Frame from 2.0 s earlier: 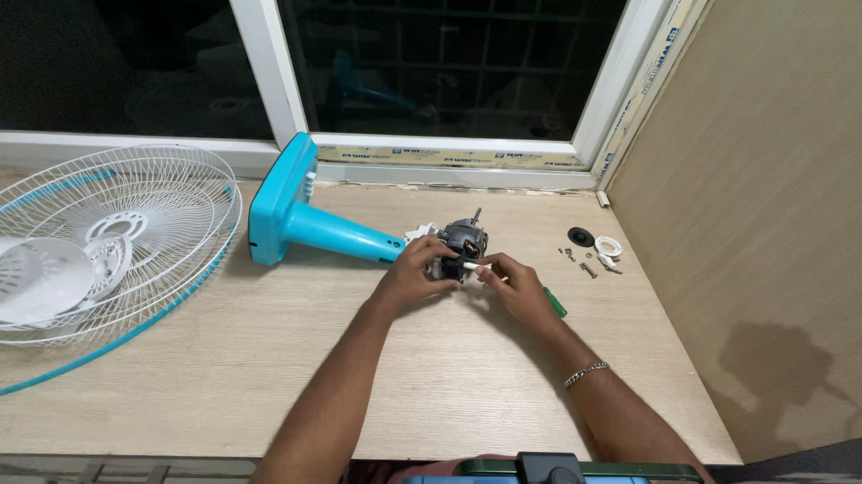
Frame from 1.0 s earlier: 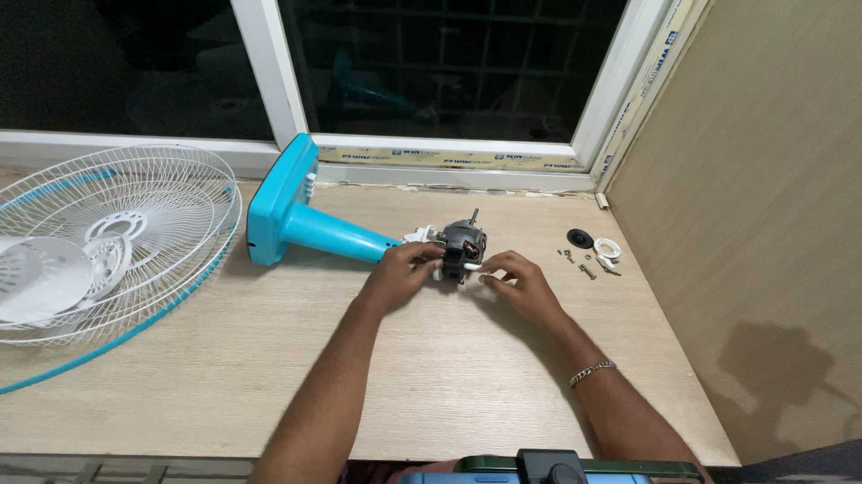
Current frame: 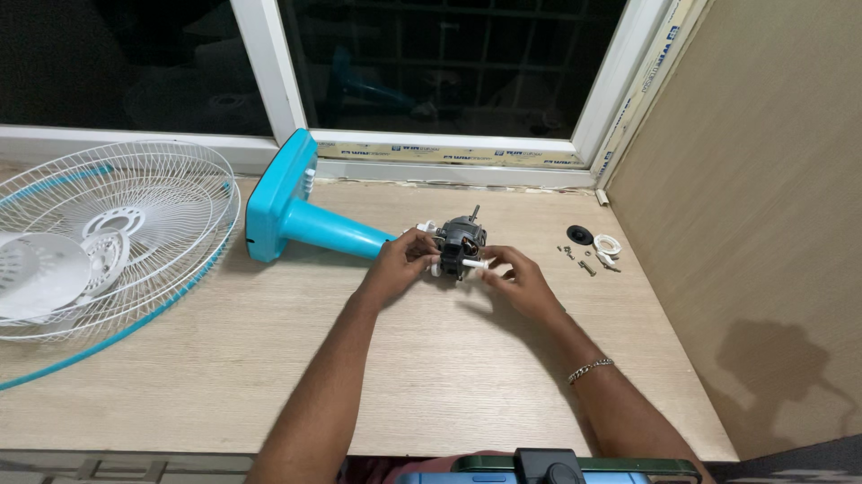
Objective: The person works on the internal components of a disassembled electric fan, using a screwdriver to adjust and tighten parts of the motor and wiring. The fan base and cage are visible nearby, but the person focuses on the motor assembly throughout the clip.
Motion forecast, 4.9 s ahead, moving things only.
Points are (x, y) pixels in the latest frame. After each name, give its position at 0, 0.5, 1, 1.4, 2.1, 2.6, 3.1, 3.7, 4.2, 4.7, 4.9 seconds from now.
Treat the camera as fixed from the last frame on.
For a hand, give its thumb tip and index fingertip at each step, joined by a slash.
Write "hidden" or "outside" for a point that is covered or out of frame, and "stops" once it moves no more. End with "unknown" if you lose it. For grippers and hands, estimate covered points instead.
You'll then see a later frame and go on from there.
left hand: (436, 261)/(434, 251) (437, 261)/(434, 251) (436, 261)/(434, 251) (435, 259)/(425, 254) (432, 255)/(425, 253) (432, 255)/(426, 254) (434, 256)/(423, 253) (437, 258)/(423, 230) (432, 262)/(426, 232) (424, 266)/(429, 238) (436, 263)/(438, 243)
right hand: (486, 274)/(482, 259) (485, 269)/(481, 260) (483, 269)/(481, 261) (482, 274)/(482, 261) (483, 275)/(485, 264) (480, 281)/(482, 273) (482, 280)/(484, 269) (471, 290)/(469, 273) (509, 258)/(511, 250) (500, 265)/(519, 272) (495, 268)/(514, 266)

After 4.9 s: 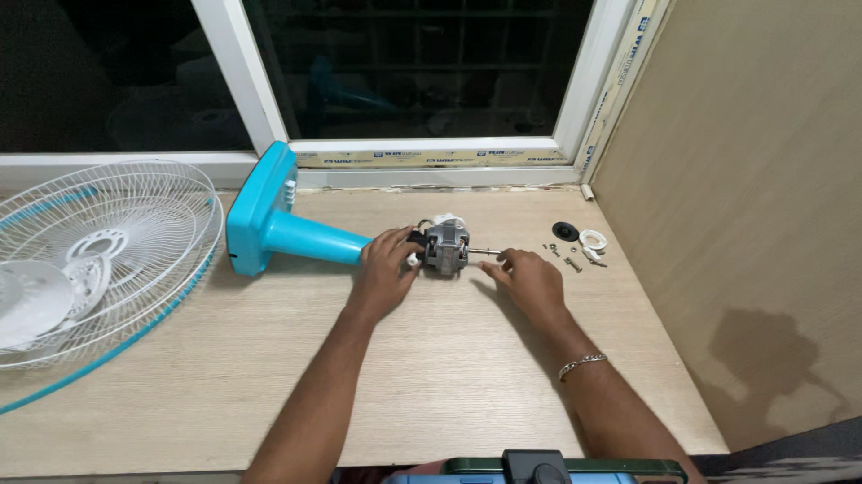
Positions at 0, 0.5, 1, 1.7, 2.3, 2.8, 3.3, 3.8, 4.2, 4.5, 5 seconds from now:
grey metal fan motor assembly: (444, 247) (445, 249) (451, 251) (451, 251) (454, 246) (454, 249) (462, 239) (463, 241) (461, 247) stops
left hand: (422, 266)/(423, 246) (420, 272)/(418, 239) (422, 295)/(429, 248) (402, 293)/(404, 241) (411, 277)/(397, 248) (420, 266)/(400, 246) (416, 262)/(399, 247) (412, 267)/(410, 251) (391, 294)/(391, 281) (386, 276)/(387, 265) (442, 303)/(436, 256)
right hand: (481, 269)/(501, 265) (465, 285)/(478, 249) (486, 265)/(484, 241) (446, 299)/(450, 252) (461, 291)/(460, 261) (470, 281)/(471, 250) (475, 276)/(481, 251) (475, 280)/(476, 254) (474, 286)/(471, 258) (471, 287)/(467, 258) (452, 300)/(463, 261)

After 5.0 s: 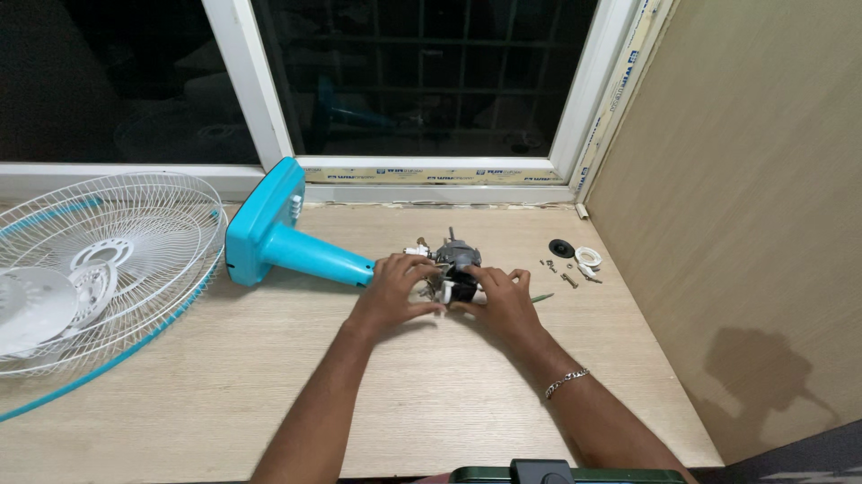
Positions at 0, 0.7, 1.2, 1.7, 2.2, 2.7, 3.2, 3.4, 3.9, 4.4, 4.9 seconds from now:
left hand: (443, 317)/(438, 271) (436, 298)/(430, 269) (412, 293)/(423, 263) (419, 295)/(431, 267) (424, 284)/(428, 254) (400, 285)/(401, 269) (404, 279)/(404, 264) (402, 305)/(394, 256) (401, 292)/(415, 247) (397, 287)/(409, 248) (391, 275)/(399, 267)
right hand: (453, 314)/(464, 276) (495, 264)/(505, 260) (518, 267)/(518, 261) (498, 273)/(508, 264) (434, 319)/(449, 265) (439, 314)/(444, 287) (463, 301)/(466, 275) (470, 291)/(471, 265) (482, 290)/(479, 270) (473, 302)/(474, 280) (456, 308)/(455, 277)

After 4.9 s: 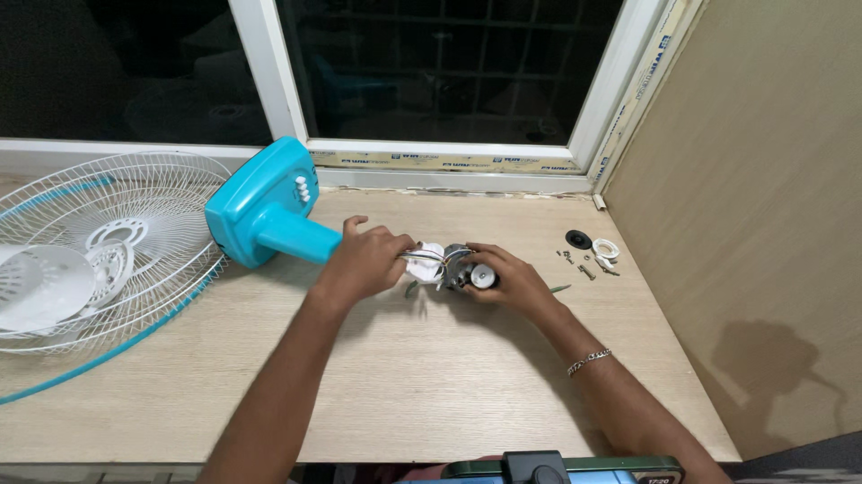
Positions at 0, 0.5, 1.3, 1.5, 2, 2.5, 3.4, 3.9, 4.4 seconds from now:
grey metal fan motor assembly: (463, 268) (452, 275) (468, 257) (468, 255) (469, 255) (463, 257) (457, 261) (433, 258) (471, 263)
turquoise fan base with neck: (277, 223) (299, 227) (299, 227) (299, 227) (299, 227) (297, 228) (300, 228) (279, 224) (281, 238)
left hand: (400, 259)/(409, 251) (413, 255)/(408, 236) (429, 282)/(425, 250) (435, 284)/(410, 253) (429, 253)/(409, 244) (368, 267)/(346, 293) (355, 244)/(330, 245) (326, 236)/(317, 236) (359, 244)/(329, 242)
right hand: (465, 294)/(464, 262) (470, 306)/(455, 283) (479, 275)/(476, 258) (481, 271)/(478, 254) (481, 267)/(483, 240) (457, 249)/(462, 229) (435, 267)/(432, 239) (431, 273)/(420, 246) (431, 269)/(421, 251)

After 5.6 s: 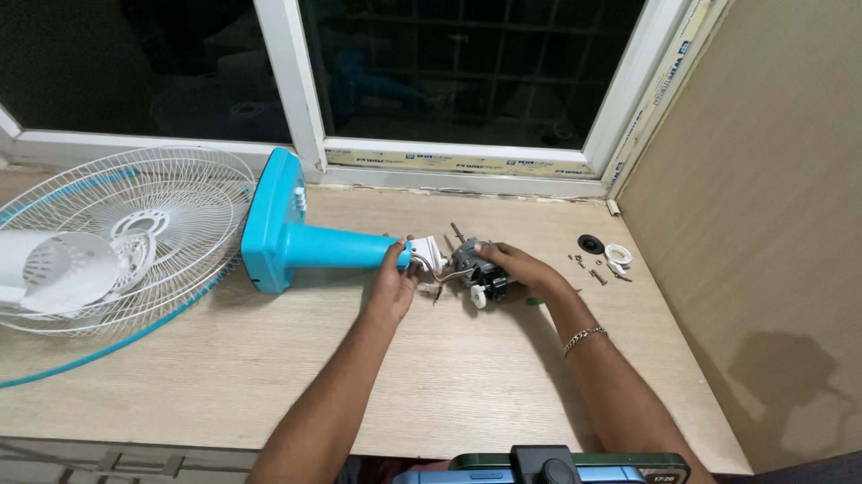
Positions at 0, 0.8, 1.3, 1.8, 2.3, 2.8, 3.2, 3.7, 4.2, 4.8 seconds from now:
turquoise fan base with neck: (302, 239) (297, 235) (277, 262) (302, 237) (304, 243) stops
left hand: (400, 244)/(388, 233) (403, 244)/(393, 224) (416, 256)/(398, 224) (415, 254)/(408, 231) (422, 256)/(415, 233) stops
right hand: (481, 248)/(488, 248) (478, 283)/(497, 236) (482, 284)/(502, 237) (478, 292)/(498, 241) (479, 291)/(498, 241) (481, 289)/(496, 238) (481, 287)/(496, 238) (479, 281)/(495, 234) (482, 272)/(490, 240) (482, 268)/(487, 247)

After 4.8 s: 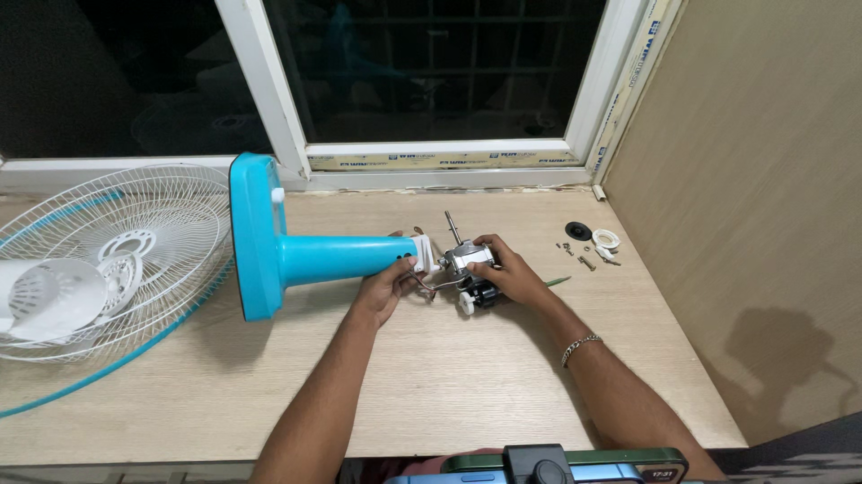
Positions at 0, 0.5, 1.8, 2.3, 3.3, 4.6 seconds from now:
grey metal fan motor assembly: (471, 269) (471, 267) (484, 249) (477, 255) stops
turquoise fan base with neck: (288, 255) (289, 251) (294, 239) (304, 235) stops
left hand: (414, 261)/(402, 235) (408, 255)/(401, 234) (400, 254)/(400, 234) (417, 265)/(417, 243) (422, 265)/(418, 244) (383, 246)/(395, 265)
right hand: (470, 265)/(474, 244) (468, 271)/(473, 242) (479, 260)/(494, 235) (473, 270)/(488, 245) (475, 268)/(489, 242) (478, 245)/(485, 227)

